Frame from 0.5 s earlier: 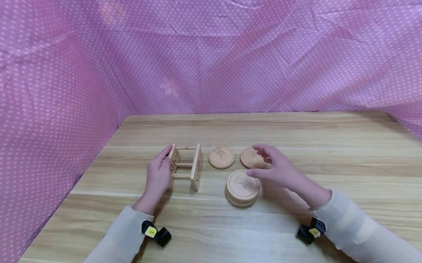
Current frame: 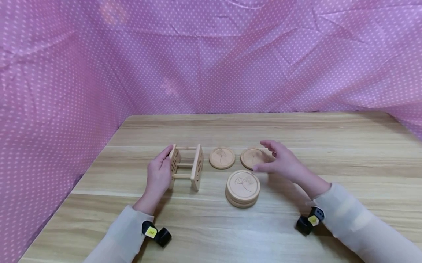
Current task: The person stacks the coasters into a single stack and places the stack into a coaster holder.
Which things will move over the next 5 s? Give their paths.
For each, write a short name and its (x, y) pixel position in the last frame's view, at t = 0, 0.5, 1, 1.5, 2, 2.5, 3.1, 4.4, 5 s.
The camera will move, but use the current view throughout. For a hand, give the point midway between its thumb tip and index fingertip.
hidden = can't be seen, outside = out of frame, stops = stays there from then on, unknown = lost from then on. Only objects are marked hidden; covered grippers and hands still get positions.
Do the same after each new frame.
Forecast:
right hand: (254, 154) (252, 154) (249, 155) (250, 157) (250, 157) (250, 157) (250, 158) (248, 151) (244, 161)

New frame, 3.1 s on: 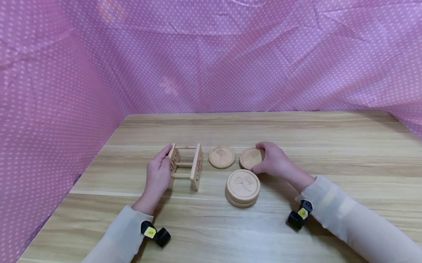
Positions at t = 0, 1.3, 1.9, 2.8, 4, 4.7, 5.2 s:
round wooden coaster: (253, 159) (253, 152) (249, 162) (245, 180) hidden (244, 182) (244, 181)
right hand: (251, 158) (249, 152) (245, 162) (242, 179) unknown

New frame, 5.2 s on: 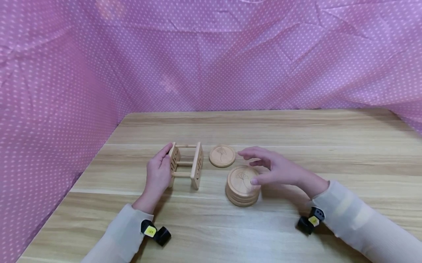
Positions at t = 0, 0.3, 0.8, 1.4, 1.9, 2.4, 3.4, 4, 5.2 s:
right hand: (242, 167) (243, 160) (241, 152) (233, 151) (229, 151) (226, 151) (223, 155) stops

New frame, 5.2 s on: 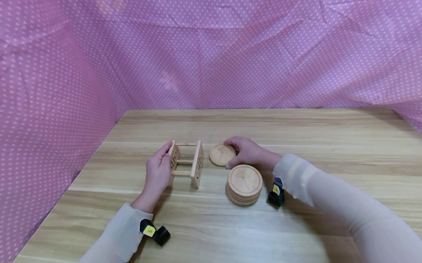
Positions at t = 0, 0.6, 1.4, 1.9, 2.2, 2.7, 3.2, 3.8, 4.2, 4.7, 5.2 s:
round wooden coaster: (223, 155) (224, 156) (228, 155) (232, 152) (234, 150) (239, 146) (242, 145) (245, 158) (246, 167) (247, 176) (247, 177)
right hand: (222, 155) (223, 155) (228, 156) (231, 153) (234, 150) (238, 147) (242, 145) (246, 158) (248, 167) (248, 174) (249, 175)

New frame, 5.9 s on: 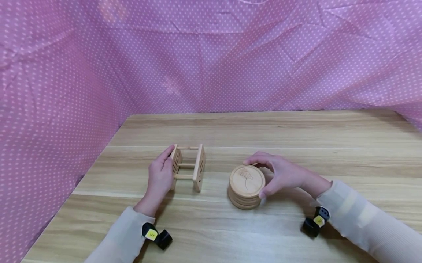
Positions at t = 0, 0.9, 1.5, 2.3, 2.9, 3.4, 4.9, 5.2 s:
left hand: (169, 150) (170, 150) (182, 146) (231, 179) (237, 186) (239, 188) (240, 188) (237, 186)
right hand: (248, 179) (246, 176) (244, 174) (239, 179) (240, 181) unknown

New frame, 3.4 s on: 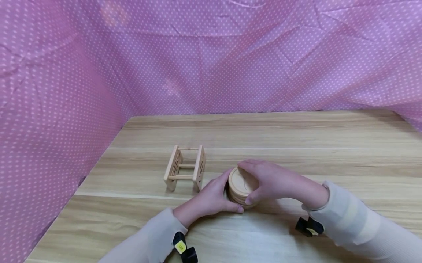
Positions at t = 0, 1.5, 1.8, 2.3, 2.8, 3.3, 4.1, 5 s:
left hand: (239, 187) (239, 188) (237, 186) (236, 184) (233, 181) (235, 181) (241, 179) (240, 177)

